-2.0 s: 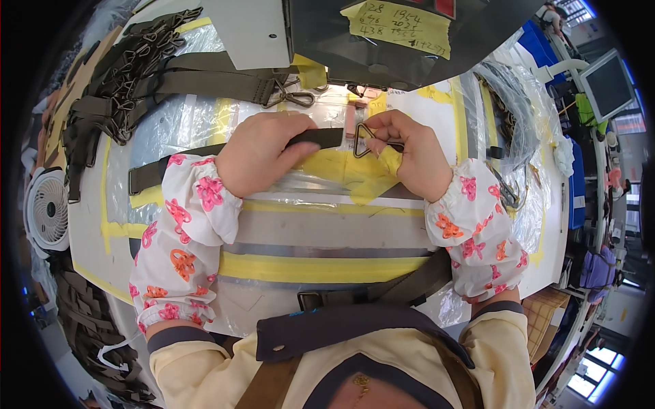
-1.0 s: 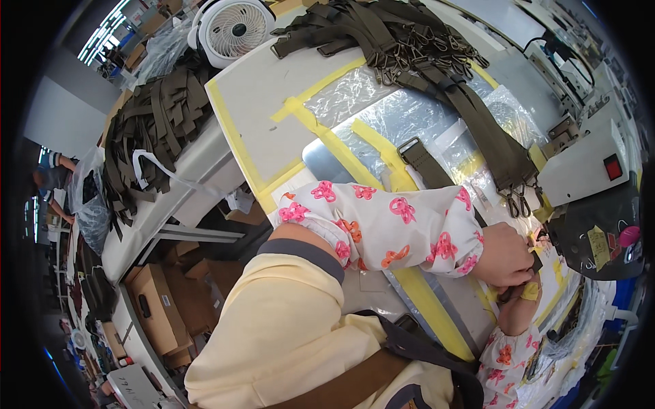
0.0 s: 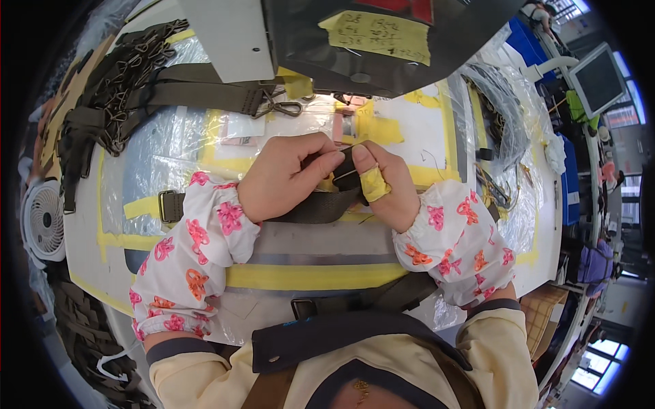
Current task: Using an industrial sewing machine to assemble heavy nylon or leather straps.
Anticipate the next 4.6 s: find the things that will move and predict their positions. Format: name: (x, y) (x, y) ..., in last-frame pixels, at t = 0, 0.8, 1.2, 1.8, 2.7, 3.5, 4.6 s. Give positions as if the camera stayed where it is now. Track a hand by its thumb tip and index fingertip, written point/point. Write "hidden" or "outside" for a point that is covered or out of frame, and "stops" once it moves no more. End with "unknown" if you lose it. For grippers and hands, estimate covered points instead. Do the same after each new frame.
olive webbing strap with buckle: (302, 211) (313, 152) (305, 107) (281, 117) (255, 116) (249, 106) (229, 100)
metal snap hook with triangular ring: (353, 176) (390, 189) (389, 135) (363, 129) (370, 123) hidden hidden
left hand: (337, 157)/(332, 161) (315, 158)/(325, 131) (322, 135)/(341, 119) (329, 150)/(335, 134) (318, 136)/(339, 126) (308, 131)/(330, 122) (314, 122)/(336, 110)
right hand: (352, 149)/(344, 164) (350, 130)/(331, 149) (350, 139)/(372, 111) (364, 139)/(360, 114) (369, 144)/(356, 124) (372, 143)/(358, 126) (385, 138)/(363, 114)

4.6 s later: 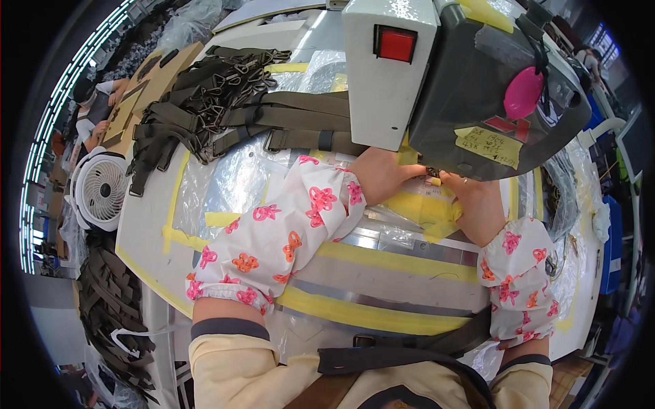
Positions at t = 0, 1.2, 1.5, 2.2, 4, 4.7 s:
olive webbing strap with buckle: (333, 142) (338, 149) (330, 143) (368, 151) (291, 140) (291, 140)
metal snap hook with triangular ring: hidden (448, 176) (444, 172) (449, 168) (383, 148) (383, 148)
olive webbing strap with buckle: hidden hidden hidden hidden (448, 303) (386, 215)
left hand: (402, 177)/(422, 169) (403, 185)/(416, 184) (397, 167)/(413, 168) (323, 161)/(334, 137) (350, 325)/(352, 317) (346, 209)/(355, 191)
right hand: (460, 201)/(445, 177) (452, 209)/(438, 184) (451, 194)/(438, 178) (445, 198)/(433, 180) (464, 305)/(477, 287) (548, 186)/(548, 180)

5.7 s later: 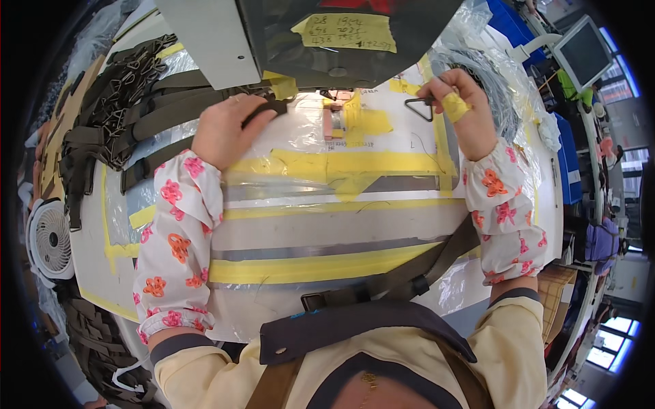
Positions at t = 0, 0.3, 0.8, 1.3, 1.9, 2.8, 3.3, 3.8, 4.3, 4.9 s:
olive webbing strap with buckle: (174, 153) (210, 156) (269, 105) (205, 161) (246, 157) (251, 164) (311, 187) (290, 127) (292, 98) (295, 105)
metal snap hook with triangular ring: (425, 105) (376, 122) (353, 133) (367, 157) hidden hidden (364, 188) (383, 171) (373, 122) (378, 116)
left hand: (275, 114)/(268, 108) (306, 130)/(296, 137) (274, 119)/(257, 122) (341, 154)/(349, 137) (347, 159)/(339, 140) (334, 157)/(339, 137) (337, 150)/(333, 148) (322, 148)/(328, 133) (325, 129)/(344, 116) (324, 129)/(333, 116)
right hand: (435, 81)/(436, 88) (375, 117)/(387, 109) (343, 145)/(360, 131) (356, 159)/(377, 157) (346, 145)/(349, 156) (353, 135)/(343, 158) (349, 141)/(343, 151) (360, 115)/(342, 132) (348, 132)/(364, 102) (363, 118)/(359, 94)

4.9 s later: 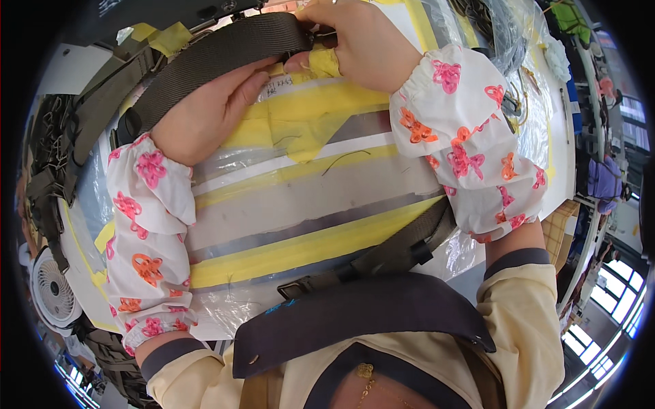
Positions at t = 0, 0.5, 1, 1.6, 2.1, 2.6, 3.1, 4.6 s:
olive webbing strap with buckle: (205, 61) (200, 72) (150, 113) (144, 110) (150, 107) (148, 104) (141, 90) (144, 102)
metal snap hook with triangular ring: (323, 39) (301, 57) hidden hidden (291, 41) (291, 36) hidden (288, 40)
left hand: (255, 77)/(265, 56) (255, 81)/(270, 60) (247, 89)/(259, 62) (243, 90)/(271, 63) (242, 87)/(264, 62) (231, 81)/(254, 56) (227, 64)/(245, 44) (241, 76)/(255, 67)
right hand: (301, 47)/(288, 16) (301, 67)/(289, 44) (309, 81)/(292, 59) (311, 81)/(299, 63) (310, 78)/(299, 64) (306, 65)/(301, 63) (312, 53)/(299, 45) (328, 75)/(293, 55)

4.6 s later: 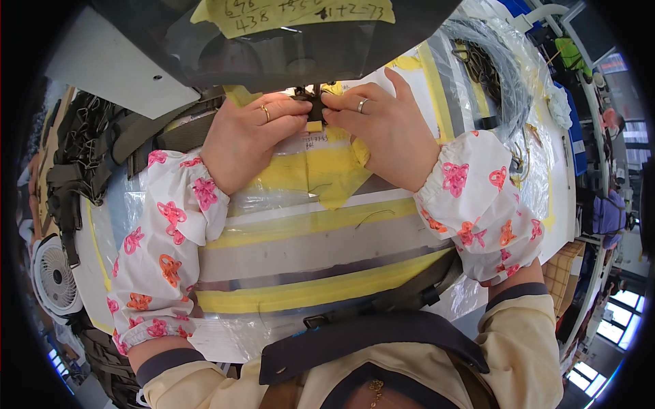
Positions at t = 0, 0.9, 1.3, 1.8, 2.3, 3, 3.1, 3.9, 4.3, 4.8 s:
olive webbing strap with buckle: (194, 133) (218, 106) (225, 131) (136, 132) (145, 131) stops
metal snap hook with triangular ring: (329, 99) (330, 91) (333, 103) (198, 120) (221, 124) stops
olive webbing strap with buckle: hidden (377, 310) (377, 310) (377, 310) (398, 298) (225, 191) (223, 203) (169, 195) (142, 229) (309, 183)
metal snap hook with triangular ring: hidden hidden hidden hidden hidden hidden hidden (345, 131) (321, 166) (339, 174)
left hand: (285, 127)/(299, 121) (182, 133)/(184, 110) (135, 173)/(140, 142) (82, 157)/(86, 123) (330, 322)/(337, 298) (117, 201)/(114, 190) (135, 195)/(130, 173) (295, 135)/(281, 132) (307, 163)/(299, 156) (316, 148)/(310, 134)
right hand: (360, 135)/(332, 114) (345, 107)/(332, 96) (346, 122)/(337, 109) (248, 170)/(238, 160) (427, 275)/(427, 261) (442, 109)/(440, 99) (465, 90)/(462, 82) (357, 133)/(350, 118) (313, 172)/(315, 145) (334, 128)/(334, 157)

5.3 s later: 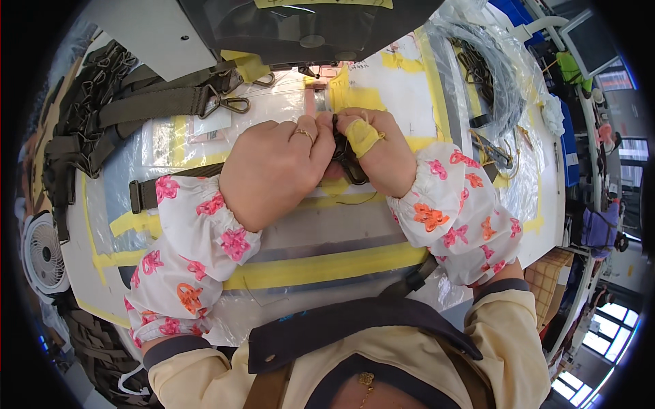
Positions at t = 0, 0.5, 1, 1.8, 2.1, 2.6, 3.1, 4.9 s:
olive webbing strap with buckle: (200, 174) (281, 177) (247, 122) (261, 91) (261, 100) (246, 97) (203, 118) (197, 94)
metal snap hook with triangular ring: (351, 166) (344, 168) (368, 124) (354, 103) (360, 93) (352, 97) (343, 101) (326, 76)
left hand: (310, 147)/(319, 122) (311, 129)/(303, 130) (347, 173)/(355, 152) (296, 118)/(320, 103) (300, 118)/(317, 102) (303, 129)/(308, 118) (291, 125)/(312, 105) (278, 94)/(301, 82)
right hand: (334, 114)/(323, 138) (324, 121)/(327, 135) (353, 70)/(330, 81) (326, 112)/(346, 82) (345, 104)/(337, 78) (343, 118)/(328, 98) (349, 124)/(330, 106) (351, 98)/(334, 84)

